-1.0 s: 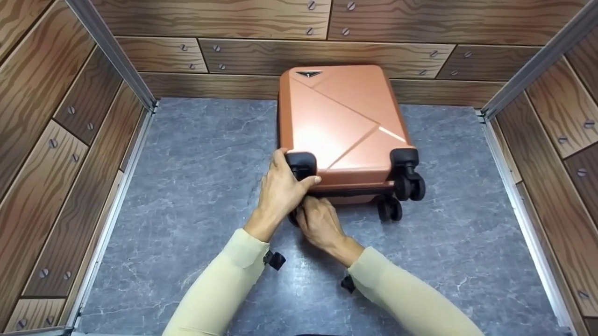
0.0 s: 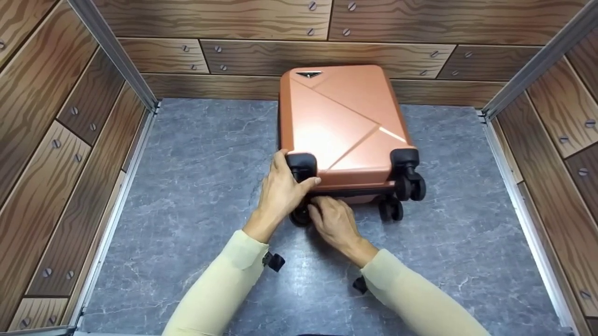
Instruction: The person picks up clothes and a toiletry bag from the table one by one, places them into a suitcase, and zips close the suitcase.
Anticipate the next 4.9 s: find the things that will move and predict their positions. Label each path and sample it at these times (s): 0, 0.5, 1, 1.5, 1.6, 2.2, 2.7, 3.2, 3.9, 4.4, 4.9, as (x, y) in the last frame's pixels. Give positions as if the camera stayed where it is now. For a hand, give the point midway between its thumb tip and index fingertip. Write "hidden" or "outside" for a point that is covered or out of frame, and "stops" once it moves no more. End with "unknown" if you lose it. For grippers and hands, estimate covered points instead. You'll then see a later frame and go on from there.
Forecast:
left hand: (311, 169) (307, 171) (303, 169) (286, 172) (281, 176) (301, 203) (300, 201) (302, 202) (300, 199) (300, 199) (290, 197)
right hand: (320, 207) (366, 186) (392, 169) stops

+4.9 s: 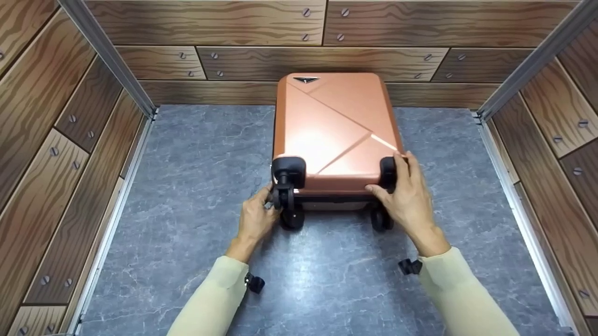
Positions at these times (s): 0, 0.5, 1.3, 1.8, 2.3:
left hand: (288, 201) (282, 202) (281, 202) (281, 200) (276, 192)

